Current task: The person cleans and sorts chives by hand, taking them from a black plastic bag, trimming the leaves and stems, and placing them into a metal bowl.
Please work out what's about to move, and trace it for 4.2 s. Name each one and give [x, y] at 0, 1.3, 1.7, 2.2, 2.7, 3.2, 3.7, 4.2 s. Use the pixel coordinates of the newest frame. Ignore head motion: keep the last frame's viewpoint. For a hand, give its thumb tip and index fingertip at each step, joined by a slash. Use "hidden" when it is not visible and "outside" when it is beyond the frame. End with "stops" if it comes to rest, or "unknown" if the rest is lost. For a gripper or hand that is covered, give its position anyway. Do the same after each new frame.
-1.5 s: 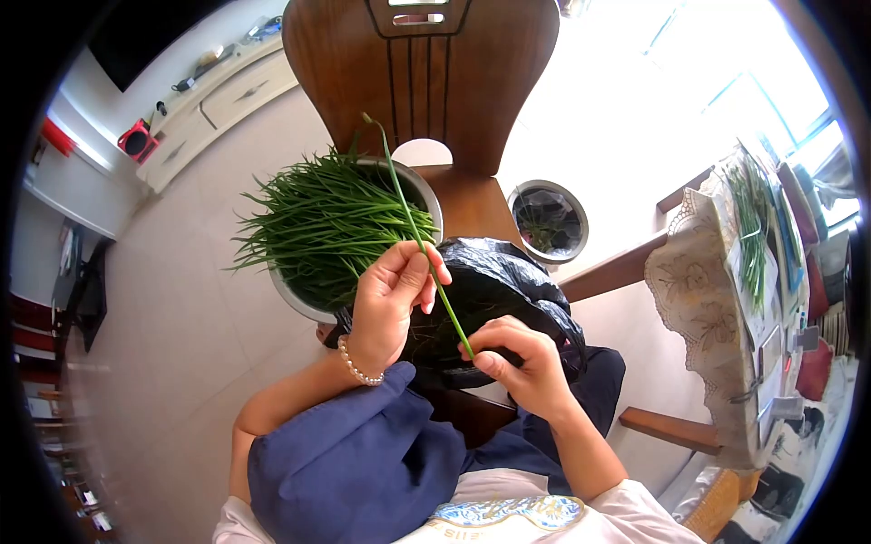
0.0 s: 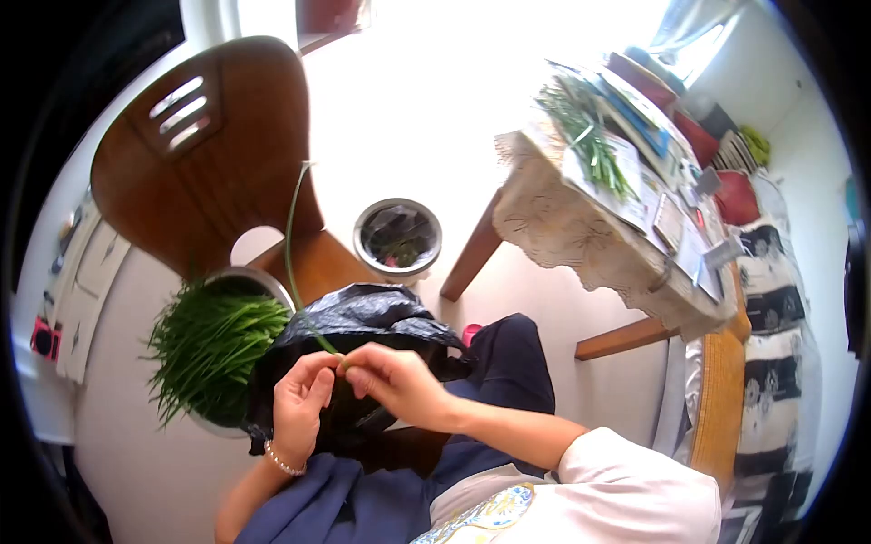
black plastic bag: [351, 360] [364, 346] [351, 364] [359, 367] [367, 366] [357, 361] stops
small bunch of chives: hidden hidden hidden hidden hidden hidden [397, 338] [364, 375]
left hand: [330, 369]/[339, 359] [348, 392]/[321, 351] [327, 384]/[315, 357] [373, 439]/[369, 414] [368, 433]/[370, 429] [374, 422]/[363, 407] [381, 446]/[384, 445] [358, 378]/[375, 394]
right hand: [356, 372]/[348, 365] [413, 379]/[411, 379] [400, 348]/[391, 338] [392, 338]/[385, 336] [401, 315]/[401, 306] [379, 328]/[375, 316] [432, 334]/[422, 321] [399, 389]/[390, 368]

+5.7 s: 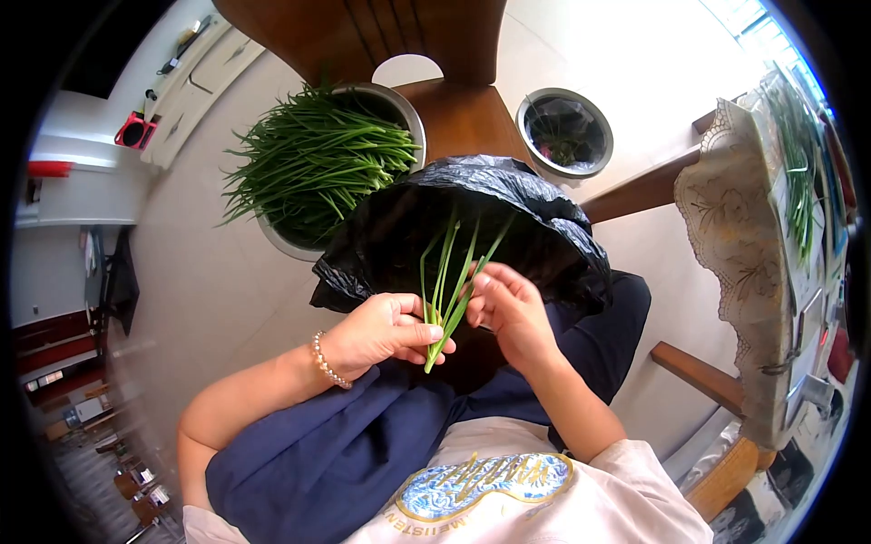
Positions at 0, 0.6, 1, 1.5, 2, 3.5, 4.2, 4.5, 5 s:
small bunch of chives: [446, 288] [453, 281] [448, 281] [450, 281] [449, 283] [449, 276] stops
left hand: [441, 329]/[443, 326] [442, 328]/[437, 325] [437, 324]/[433, 318] [437, 325]/[433, 319] [439, 331]/[433, 317] [441, 297]/[438, 305] [427, 277]/[426, 285] [437, 286]/[436, 292] [430, 269]/[430, 274]
right hand: [479, 282]/[468, 273] [494, 257]/[490, 248] [495, 260]/[493, 255] [497, 269]/[493, 263] [482, 270]/[491, 264] [454, 300]/[453, 311] [470, 296]/[462, 301] [456, 293]/[448, 297] [463, 282]/[452, 283]

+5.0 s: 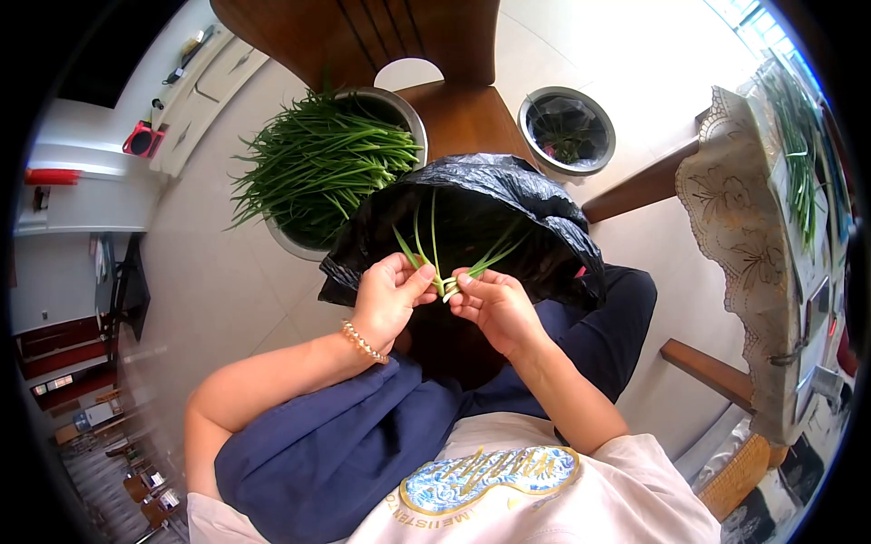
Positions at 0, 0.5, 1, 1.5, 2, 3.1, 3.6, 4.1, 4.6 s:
small bunch of chives: [446, 265] [451, 267] [450, 274] [180, 135] [293, 160] hidden hidden hidden hidden
left hand: [431, 264]/[431, 269] [438, 277]/[439, 283] [451, 309]/[451, 309] [200, 245]/[225, 238] [320, 170]/[333, 181] [442, 317]/[441, 317] [458, 322]/[459, 322] [464, 330]/[465, 327] [440, 297]/[446, 264]
right hand: [464, 276]/[453, 277] [467, 281]/[459, 284] [463, 279]/[445, 293] [462, 280]/[451, 272] [481, 297]/[486, 295] [822, 214]/[815, 207] [826, 310]/[837, 321] [514, 307]/[524, 304] [513, 241]/[516, 230]

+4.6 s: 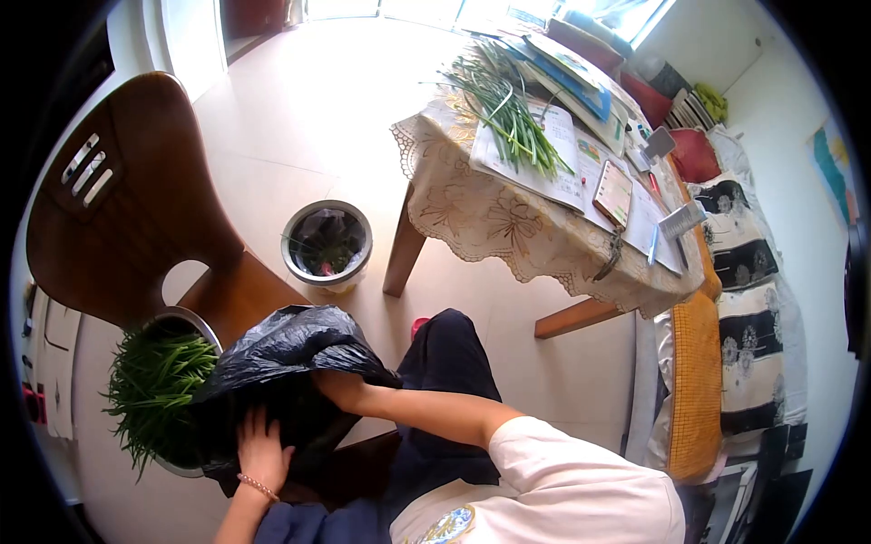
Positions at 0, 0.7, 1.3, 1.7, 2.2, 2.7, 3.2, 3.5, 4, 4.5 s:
black plastic bag: [286, 392] [300, 391] [309, 394] [301, 399] stops
small bunch of chives: hidden hidden hidden hidden [286, 430] [314, 445] [307, 443] [308, 446] [299, 440] [296, 452]
left hand: [295, 451]/[281, 425] [304, 468]/[291, 452] [325, 479]/[323, 472] [313, 476]/[313, 469] [281, 428]/[301, 438] [318, 469]/[316, 470] [306, 464]/[310, 465] [304, 460]/[306, 461] [294, 463]/[291, 463] [284, 488]/[281, 486]
right hand: [319, 373]/[317, 363] [324, 375]/[310, 356] [336, 352]/[326, 341] [307, 379]/[315, 382] [312, 460]/[316, 457] [314, 425]/[310, 431] [324, 409]/[309, 403] [309, 428]/[309, 428] [325, 378]/[325, 372] [336, 374]/[330, 367]

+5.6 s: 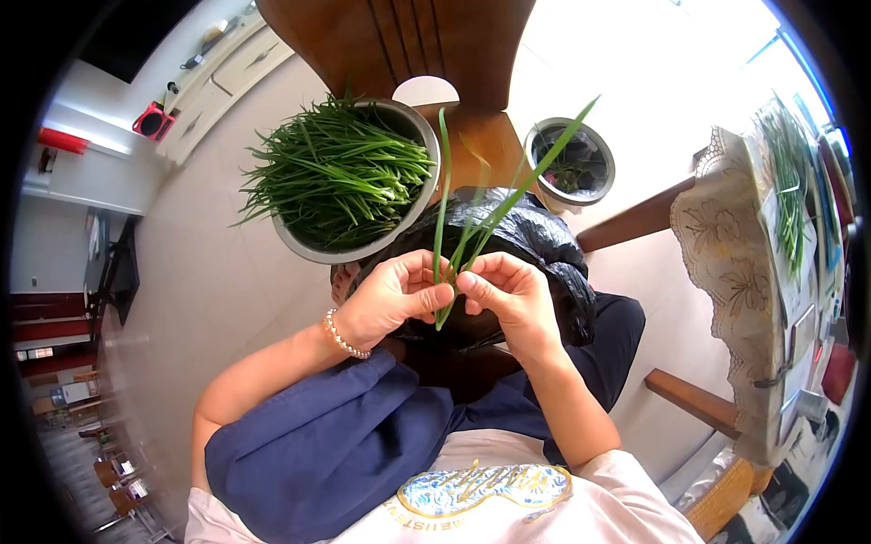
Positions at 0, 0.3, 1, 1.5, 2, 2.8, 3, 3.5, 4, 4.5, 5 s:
small bunch of chives: [465, 231] [455, 224] [401, 233] [365, 222] hidden hidden hidden hidden hidden hidden hidden
thin wilted chive leaf: hidden hidden [481, 256] [598, 222] [630, 226] hidden hidden hidden hidden hidden hidden
left hand: [454, 288]/[454, 279] [455, 299]/[454, 289] [456, 286]/[459, 287] [441, 270]/[442, 271] [352, 174]/[359, 191] [462, 334]/[462, 318] [454, 366]/[473, 331] [380, 302]/[374, 293] [418, 326]/[412, 298] [444, 312]/[438, 296] [436, 329]/[431, 333]
right hand: [464, 277]/[468, 274] [472, 269]/[468, 267] [484, 261]/[478, 268] [548, 238]/[543, 239] [615, 253]/[608, 249] [538, 323]/[544, 309] [487, 311]/[488, 299] [557, 268]/[559, 262] [528, 245]/[532, 240] [487, 298]/[478, 295] [477, 308]/[468, 319]

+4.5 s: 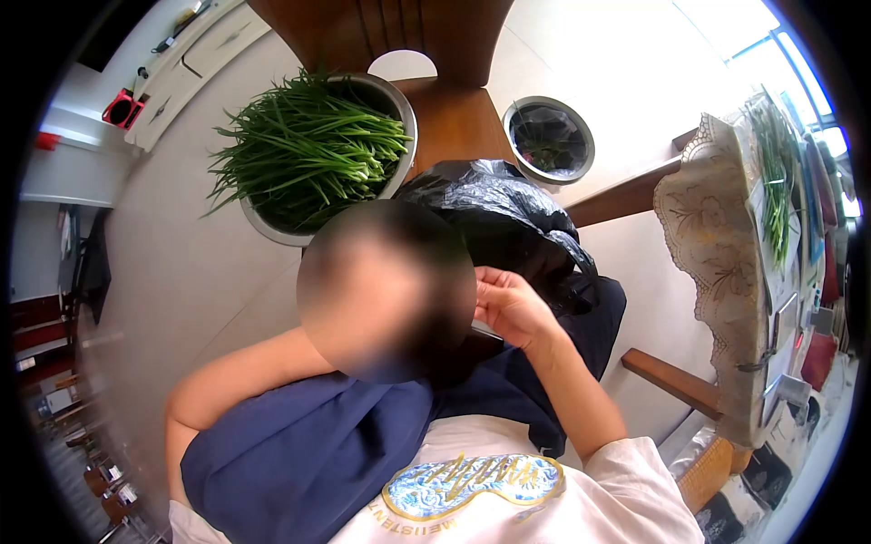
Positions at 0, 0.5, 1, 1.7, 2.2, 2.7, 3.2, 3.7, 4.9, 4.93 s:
black plastic bag: [470, 245] [470, 245] [470, 245] [465, 244] [457, 243] [485, 239] [476, 178] [458, 190] [466, 231] [466, 232]
small bunch of chives: hidden [460, 254] [463, 263] [343, 178] [293, 110] hidden hidden hidden hidden hidden
left hand: [425, 296]/[419, 279] [417, 315]/[411, 318] [422, 309]/[417, 316] [255, 232]/[255, 232] [295, 134]/[306, 146] [422, 313]/[437, 268] [413, 181]/[391, 136] [389, 196]/[385, 197] [436, 327]/[436, 325] [439, 323]/[441, 321]
right hand: [470, 279]/[460, 277] [460, 290]/[451, 303] [466, 265]/[452, 274] [514, 247]/[503, 237] [458, 322]/[461, 277] [502, 303]/[499, 298] [534, 250]/[523, 233] [504, 281]/[510, 255] [504, 214]/[504, 217] [503, 214]/[502, 217]

